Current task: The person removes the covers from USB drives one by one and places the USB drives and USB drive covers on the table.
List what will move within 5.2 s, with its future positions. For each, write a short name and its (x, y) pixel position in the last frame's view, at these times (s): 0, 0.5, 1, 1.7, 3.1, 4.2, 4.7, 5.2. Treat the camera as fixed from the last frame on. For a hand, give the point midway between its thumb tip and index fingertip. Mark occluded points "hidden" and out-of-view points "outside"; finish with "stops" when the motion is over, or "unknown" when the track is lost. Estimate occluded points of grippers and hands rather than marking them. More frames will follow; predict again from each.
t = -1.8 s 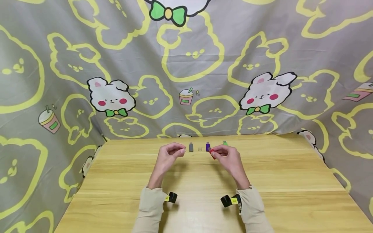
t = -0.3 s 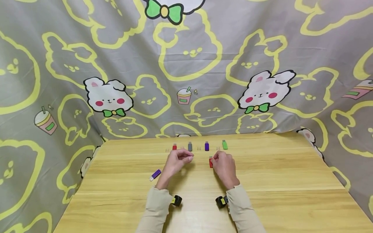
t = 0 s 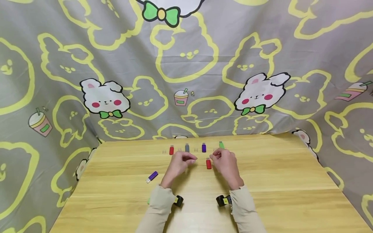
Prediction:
green USB drive: hidden (154, 202) (154, 202) (154, 202) (151, 202) (180, 164) (193, 156) (189, 156)
left hand: (196, 161) (203, 162) (203, 161) (171, 145) (127, 152) (155, 149) (185, 159) (187, 157)
right hand: (213, 157) (221, 154) (222, 155) (214, 156) (154, 200) (177, 165) (194, 153) (192, 153)

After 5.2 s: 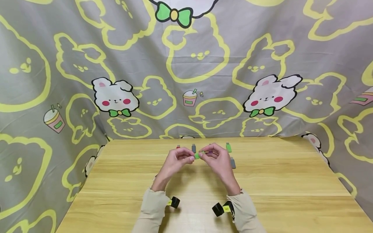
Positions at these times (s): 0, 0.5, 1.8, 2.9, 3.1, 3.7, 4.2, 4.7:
green USB drive: (197, 156) (196, 157) (196, 160) (199, 159) (196, 161) (195, 165) stops
clear plastic USB cap: (194, 157) (193, 155) (192, 158) (176, 151) (176, 151) (177, 153) (182, 155) (188, 163)
left hand: (194, 158) (194, 156) (194, 158) (176, 152) (175, 152) (177, 155) (181, 157) (188, 163)
right hand: (200, 154) (197, 159) (197, 163) (199, 159) (196, 161) (195, 165) (198, 162) (214, 153)

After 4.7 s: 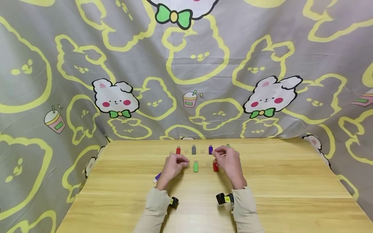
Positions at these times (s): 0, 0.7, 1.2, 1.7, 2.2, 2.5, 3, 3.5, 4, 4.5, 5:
purple USB drive: (158, 177) (158, 177) (158, 177) (158, 177) (158, 177) (158, 177) (158, 179) (165, 169) (182, 156) (188, 154) (187, 155)
clear plastic USB cap: (154, 181) (154, 181) (154, 181) (154, 181) (154, 181) (155, 181) (155, 182) (162, 169) (179, 155) (185, 153) (185, 154)
left hand: (188, 164) (190, 164) (182, 154) (153, 144) (140, 149) (139, 150) (139, 151) (147, 150) (166, 149) (181, 152) (185, 154)
right hand: (214, 154) (218, 154) (214, 154) (197, 156) (166, 169) (155, 176) (156, 182) (163, 170) (181, 158) (187, 154) (187, 156)

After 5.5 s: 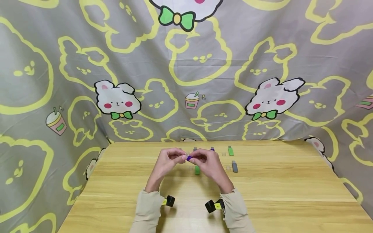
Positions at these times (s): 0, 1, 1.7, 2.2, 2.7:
purple USB drive: (189, 159) (194, 162) (179, 168) stops
clear plastic USB cap: (186, 157) (168, 153) (165, 159) (165, 161) (169, 165)
left hand: (187, 157) (166, 154) (163, 161) (164, 163) (167, 165)
right hand: (190, 159) (194, 161) (178, 166) (181, 167) (186, 160)

